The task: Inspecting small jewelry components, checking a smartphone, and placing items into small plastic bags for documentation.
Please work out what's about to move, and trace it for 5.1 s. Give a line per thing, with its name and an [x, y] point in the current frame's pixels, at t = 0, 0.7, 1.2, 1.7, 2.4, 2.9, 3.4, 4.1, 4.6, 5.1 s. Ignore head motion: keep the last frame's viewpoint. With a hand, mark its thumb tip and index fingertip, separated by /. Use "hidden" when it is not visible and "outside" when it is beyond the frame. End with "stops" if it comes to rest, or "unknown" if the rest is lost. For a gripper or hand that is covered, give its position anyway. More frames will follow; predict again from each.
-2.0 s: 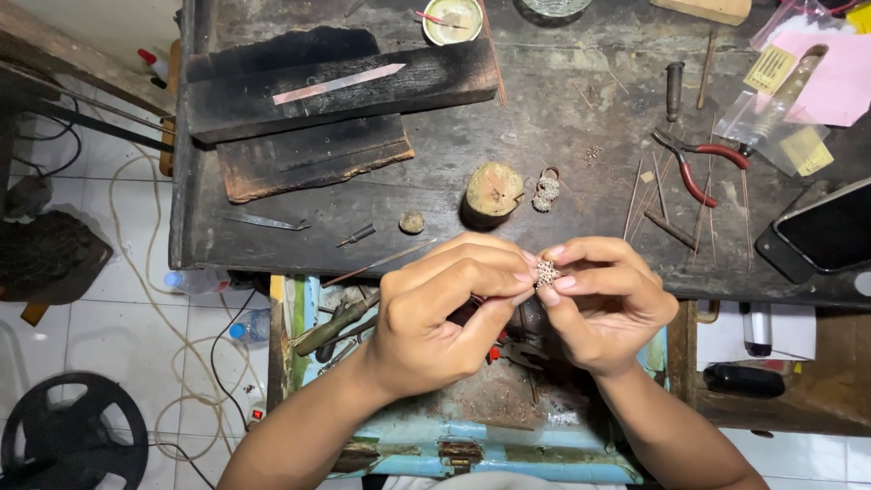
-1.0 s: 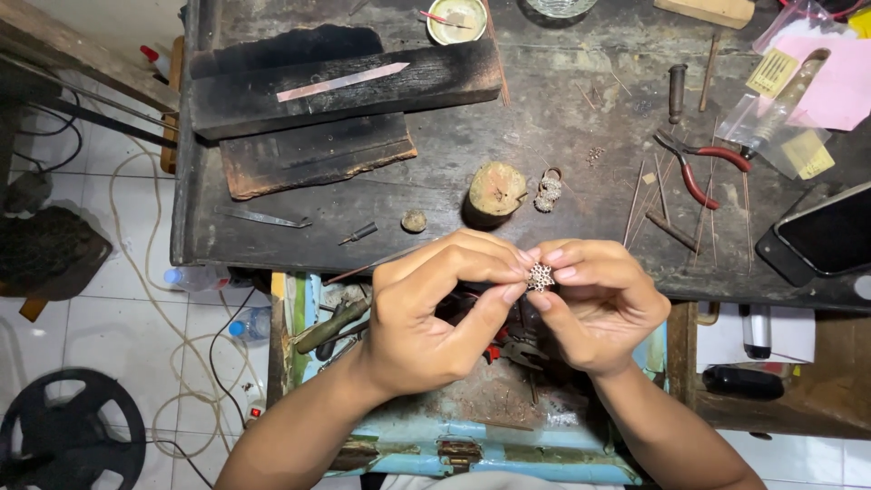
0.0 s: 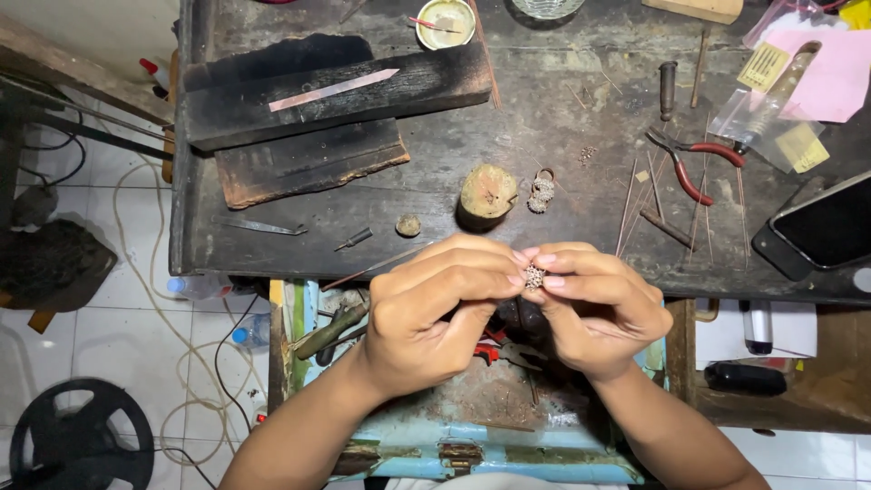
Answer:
left hand: [508, 278]/[512, 292] [512, 282]/[512, 285] [502, 277]/[506, 270] [503, 278]/[505, 282] [508, 281]/[509, 288] [504, 277]/[520, 289] [511, 283]/[522, 290] [506, 279]/[510, 275] [513, 286]/[523, 286] [521, 285]/[515, 289]
right hand: [529, 287]/[551, 285] [527, 280]/[551, 276] [531, 282]/[551, 280] [528, 278]/[551, 284] [532, 278]/[553, 289] [529, 282]/[552, 290] [534, 281]/[554, 289] [536, 280]/[557, 280] [541, 274]/[559, 280] [540, 270]/[557, 276]

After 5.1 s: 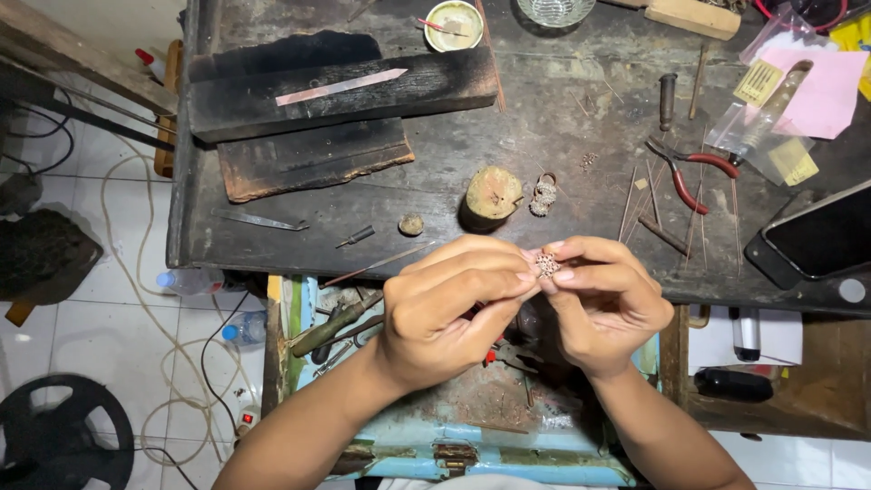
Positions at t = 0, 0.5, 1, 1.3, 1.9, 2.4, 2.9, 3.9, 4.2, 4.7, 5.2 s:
copper filigree ring: [546, 264] [545, 268] [541, 271] [545, 272] [543, 274] [545, 269] [547, 272] [592, 220] [586, 275] [586, 352] hidden
left hand: [530, 285]/[524, 288] [524, 291]/[519, 287] [527, 291]/[522, 287] [519, 290]/[528, 291] [527, 295]/[528, 294] [515, 284]/[511, 276] [517, 278]/[518, 274] [374, 230]/[381, 207] [426, 289]/[425, 283] [471, 376]/[461, 375] [479, 396]/[479, 395]
right hand: [543, 272]/[560, 278] [541, 283]/[566, 277] [545, 281]/[560, 282] [550, 280]/[564, 283] [545, 281]/[562, 287] [540, 286]/[563, 271] [530, 288]/[585, 260] [585, 232]/[625, 201] [584, 287]/[606, 258] [586, 354]/[574, 350] [566, 420]/[582, 410]

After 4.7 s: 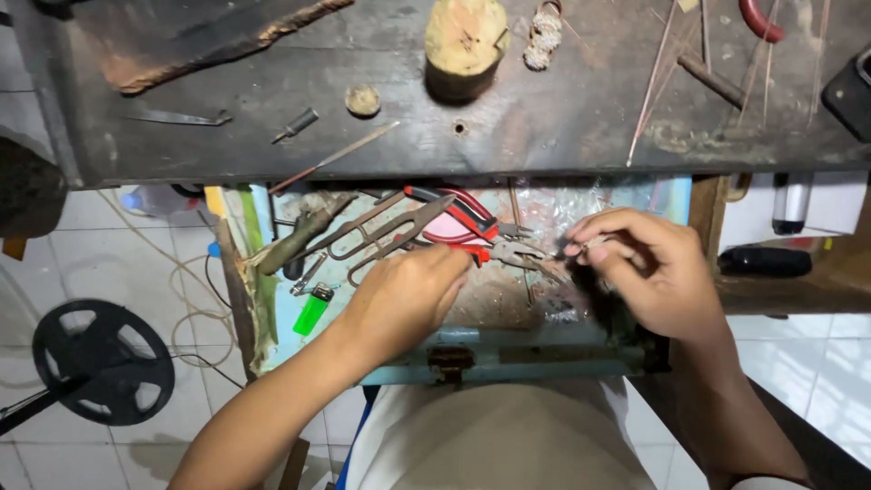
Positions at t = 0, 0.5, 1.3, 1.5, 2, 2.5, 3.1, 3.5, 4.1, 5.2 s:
copper filigree ring: [593, 245] hidden hidden hidden hidden [666, 242] [628, 257] hidden hidden hidden
small clear zip bag: hidden hidden [602, 274] [591, 259] [519, 282] [454, 244] [314, 174] [340, 119] [345, 218] [475, 274]
left hand: [459, 280]/[448, 279] [471, 298]/[472, 297] [471, 299]/[462, 295] [472, 303]/[465, 296] [522, 304]/[514, 241] [442, 234]/[480, 231] [304, 171]/[332, 129] [321, 119]/[368, 92] [339, 193]/[367, 170] [460, 271]/[461, 261]
right hand: [593, 246]/[579, 243] [569, 314]/[586, 304] [601, 267]/[590, 264] [601, 249]/[591, 269] [534, 266]/[528, 284] [624, 233]/[616, 218] [599, 261]/[588, 243] [582, 252]/[559, 248] [553, 263]/[530, 255] [463, 235]/[489, 259]

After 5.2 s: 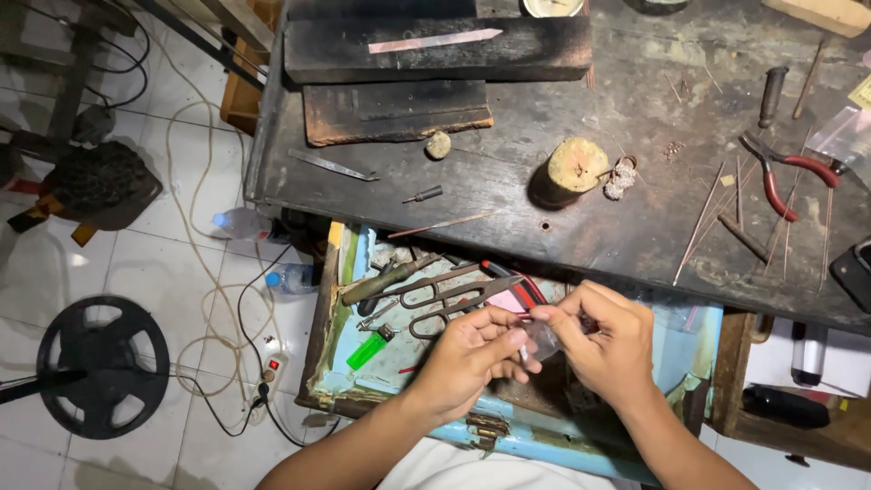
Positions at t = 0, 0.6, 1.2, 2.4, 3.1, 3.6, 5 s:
copper filigree ring: hidden hidden [681, 309] hidden [586, 279] [814, 307] [493, 268]
small clear zip bag: [539, 340] [493, 273] [623, 304] [589, 331] [506, 268] [455, 243] [443, 192]
dark metal scissors: [456, 302] [456, 302] [456, 302] [496, 359] [465, 362] stops
left hand: [524, 336]/[523, 330] [468, 272]/[473, 261] [379, 263]/[380, 257] [521, 364]/[522, 318] [476, 266]/[476, 256] [429, 239]/[427, 231] [411, 190]/[406, 169]
right hand: [541, 303]/[558, 328] [496, 278]/[506, 250] [637, 307]/[640, 308] [595, 341]/[595, 343] [539, 268]/[542, 280] [792, 257]/outside [454, 262]/[486, 188]

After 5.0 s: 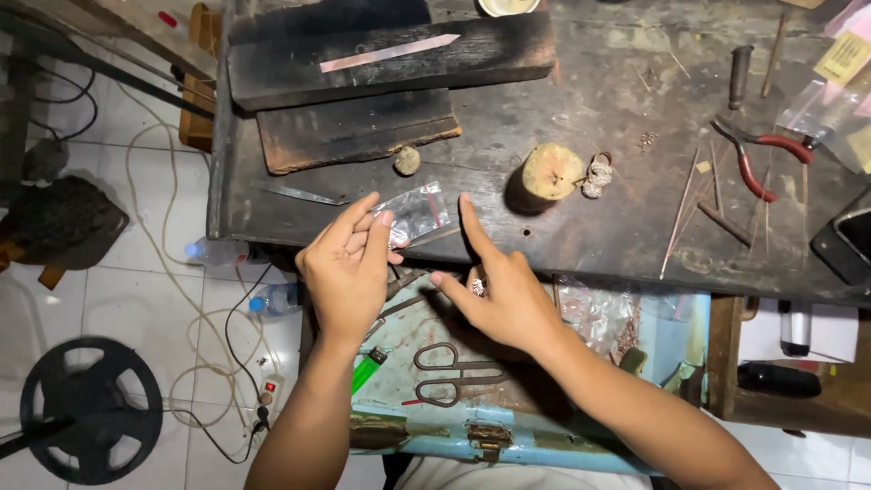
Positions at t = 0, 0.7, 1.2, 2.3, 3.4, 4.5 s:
small clear zip bag: [416, 214] [422, 220] [427, 221] [431, 215] stops
bunch of tiny white stones: [396, 237] [399, 242] [423, 229] [432, 223] [456, 220] [452, 219]
left hand: [383, 215]/[375, 194] [385, 214]/[392, 211] [389, 213]/[403, 217] [403, 207]/[403, 208] [419, 194]/[423, 207] [414, 195]/[412, 206]

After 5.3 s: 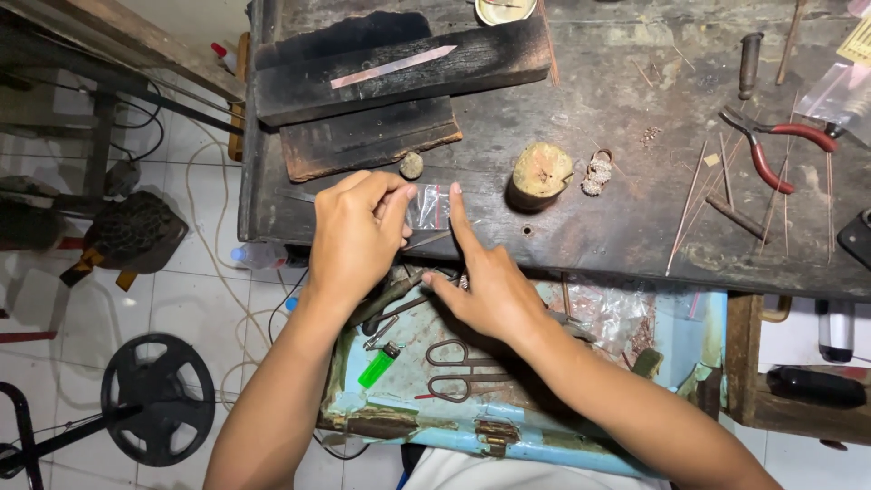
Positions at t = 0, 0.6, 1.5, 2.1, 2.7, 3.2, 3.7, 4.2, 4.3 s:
copper filigree ring: [463, 282] [453, 282] [452, 282] [452, 282] [477, 284] [484, 285] [546, 312] [578, 358] [587, 363]
small clear zip bag: [430, 208] [425, 209] [419, 209] [417, 210] [410, 207] [414, 211] [490, 288] [519, 363] [524, 369]
left hand: [409, 189]/[411, 196] [408, 189]/[412, 200] [399, 188]/[397, 199] [398, 203]/[398, 206] [386, 199]/[387, 203] [385, 203]/[389, 205] [462, 299]/[468, 288] [429, 242]/[432, 232] [432, 240]/[439, 235]
right hand: [424, 284]/[455, 189] [417, 283]/[442, 193] [413, 285]/[435, 194] [413, 287]/[437, 194] [440, 287]/[466, 195] [448, 287]/[466, 203] [510, 301]/[505, 284] [540, 353]/[539, 362] [543, 360]/[544, 373]

